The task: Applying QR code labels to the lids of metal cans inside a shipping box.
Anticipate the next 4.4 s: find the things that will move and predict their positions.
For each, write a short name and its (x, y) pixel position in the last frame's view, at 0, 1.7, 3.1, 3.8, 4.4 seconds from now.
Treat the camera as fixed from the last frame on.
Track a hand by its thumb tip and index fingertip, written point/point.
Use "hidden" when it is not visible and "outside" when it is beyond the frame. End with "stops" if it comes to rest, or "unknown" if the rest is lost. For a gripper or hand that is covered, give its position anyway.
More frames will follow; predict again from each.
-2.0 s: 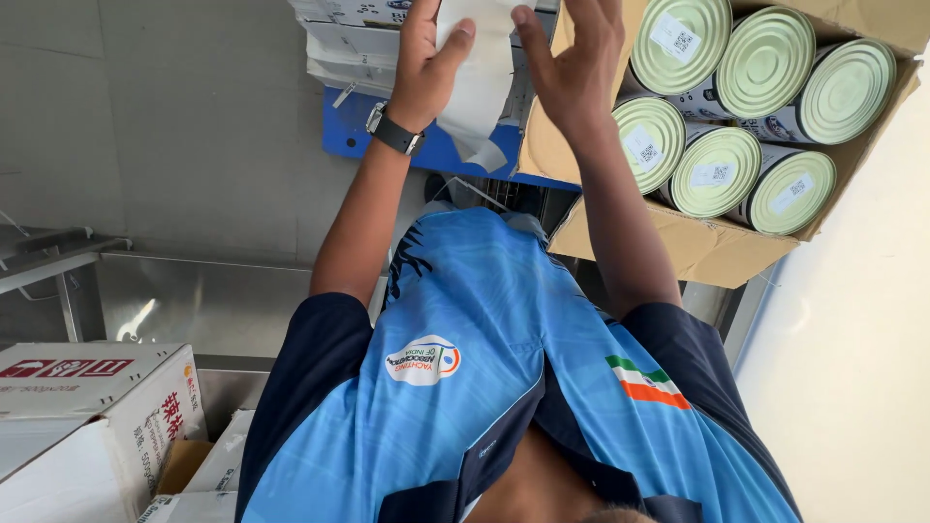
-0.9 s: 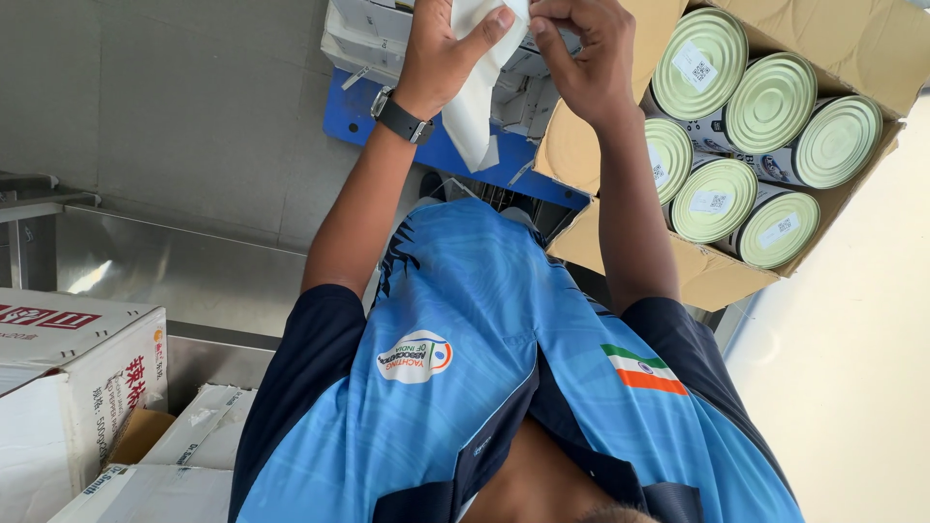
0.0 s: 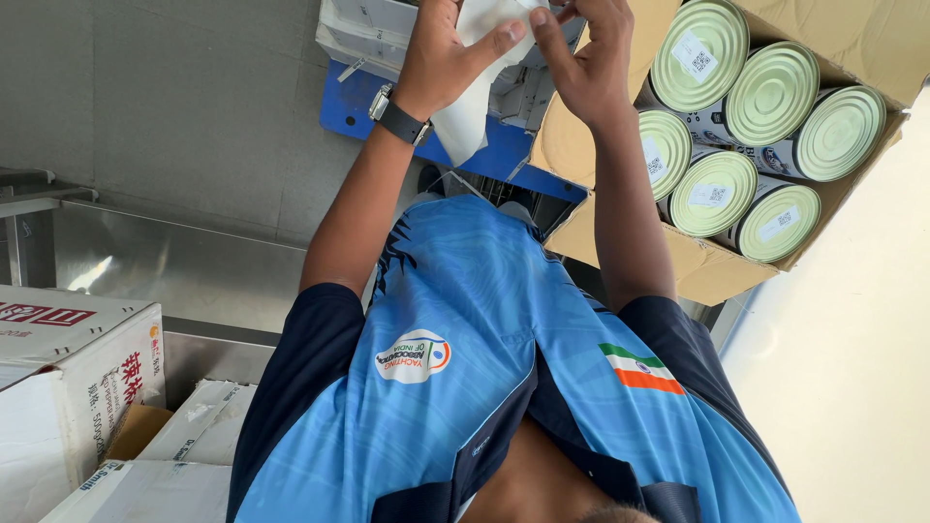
white label backing strip: (469, 84) (476, 43) outside stops
left hand: (515, 34)/outside outside (777, 108)/(764, 116) (793, 89)/(769, 92) (793, 97)/(775, 96)

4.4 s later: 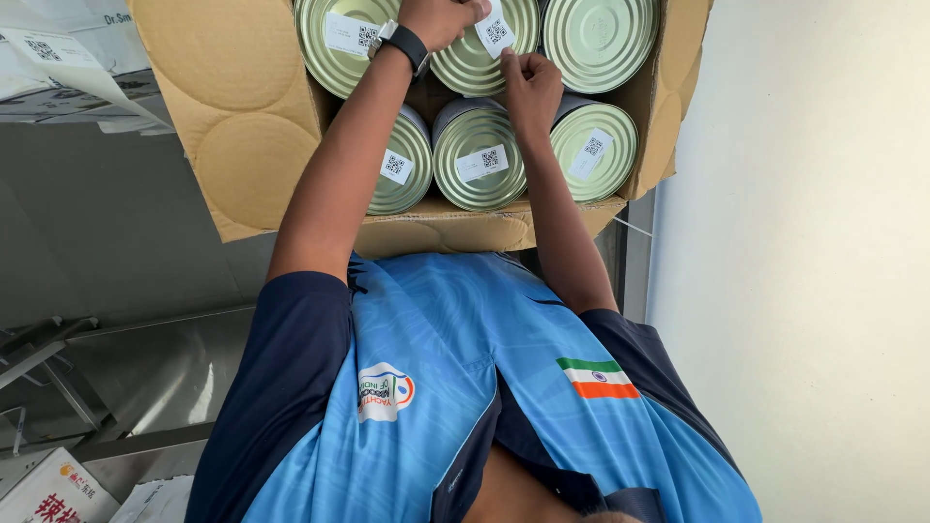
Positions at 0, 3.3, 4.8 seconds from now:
white QR code label: (494, 30) (474, 4) (474, 4)
left hand: outside/(475, 6) (436, 1)/(420, 25) (392, 76)/(384, 85)
right hand: (507, 50)/(508, 74) (445, 72)/(477, 12) (448, 18)/outside

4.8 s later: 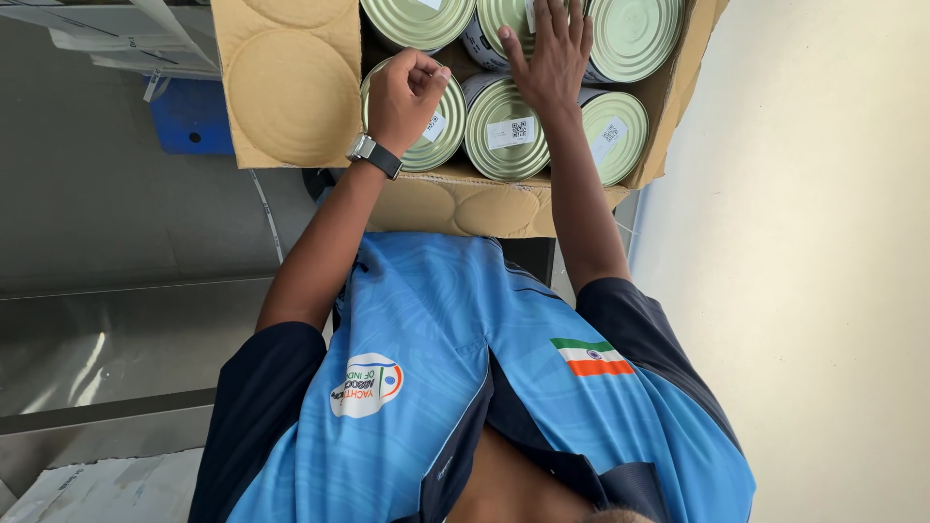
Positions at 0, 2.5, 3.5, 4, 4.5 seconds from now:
white label backing strip: (167, 23) (190, 64) (201, 78) outside outside
white QR code label: hidden hidden hidden (506, 112) (602, 126)
left hand: (448, 71)/(436, 79) (156, 17)/(150, 8) (145, 35)/(145, 33) (184, 26)/(157, 13) (567, 117)/(564, 111)
right hand: (502, 32)/outside (198, 78)/(202, 69) outside/(401, 21) (541, 122)/(520, 121) (636, 137)/(613, 134)

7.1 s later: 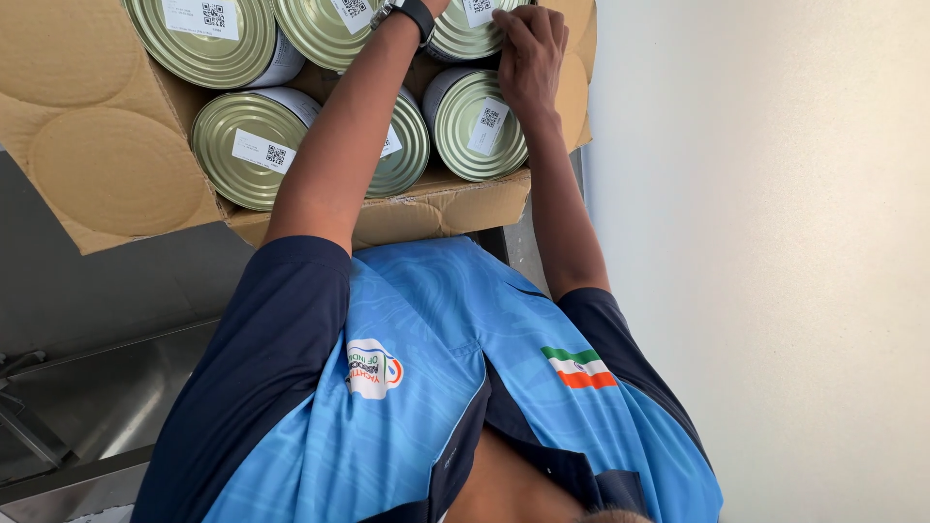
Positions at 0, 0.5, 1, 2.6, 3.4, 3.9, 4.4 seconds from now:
right hand: (506, 38)/(494, 16) (468, 38)/outside (450, 40)/outside (551, 164)/(578, 152) unknown

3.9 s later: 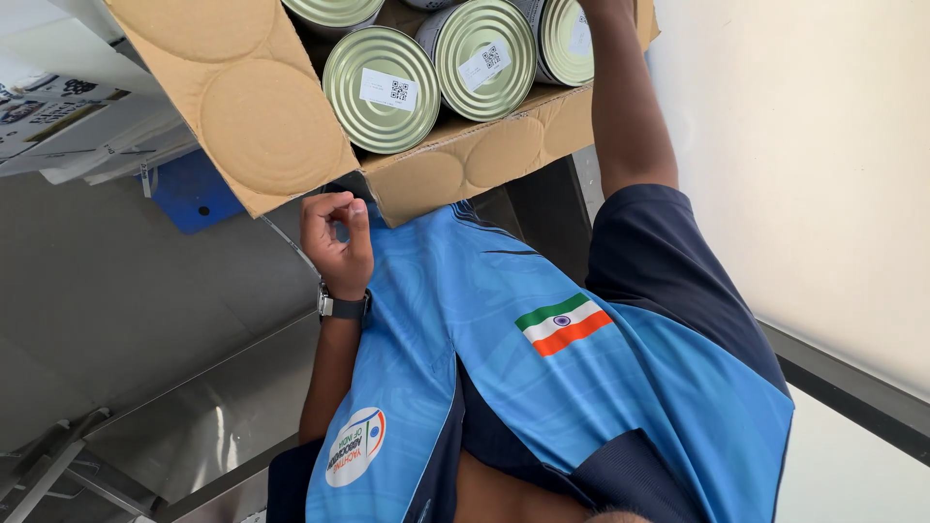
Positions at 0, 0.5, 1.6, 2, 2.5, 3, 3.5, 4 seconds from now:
white label backing strip: (87, 55) (87, 55) (87, 55) (87, 55) outside outside outside outside
left hand: (360, 204)/(351, 198) (341, 205)/(330, 201) (198, 148)/(184, 148) outside (10, 52)/(30, 73) outside outside outside

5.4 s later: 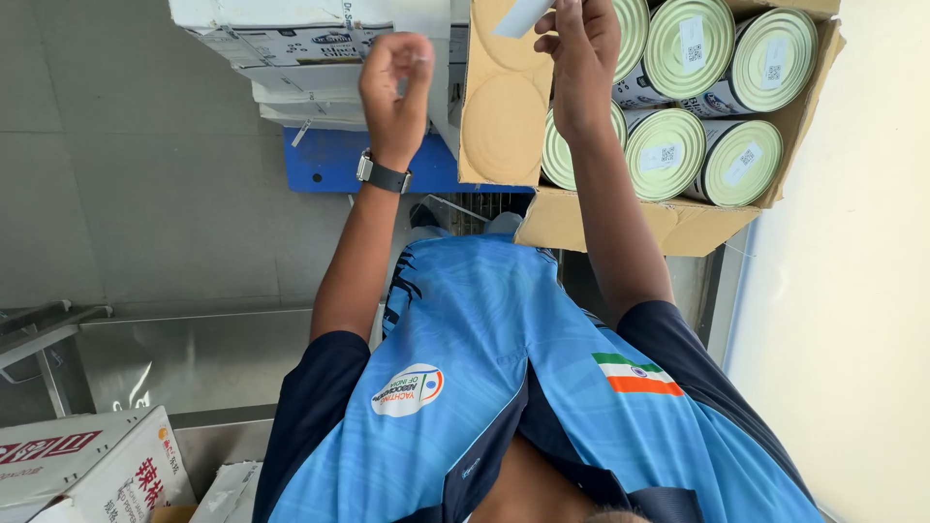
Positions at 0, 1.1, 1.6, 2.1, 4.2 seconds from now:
white QR code label: (522, 16) (723, 162) (798, 189) (642, 141) hidden
cardboard shipping box of cans: (668, 102) (668, 102) (668, 102) (668, 102) (820, 108)
left hand: (419, 54)/(410, 38) (696, 177)/(696, 163) (773, 214)/(773, 192) (669, 184)/(621, 168) unknown
right hand: outside/(556, 3) (749, 173)/(736, 172) (834, 190)/(830, 191) (880, 168)/(902, 158) (899, 172)/(890, 162)

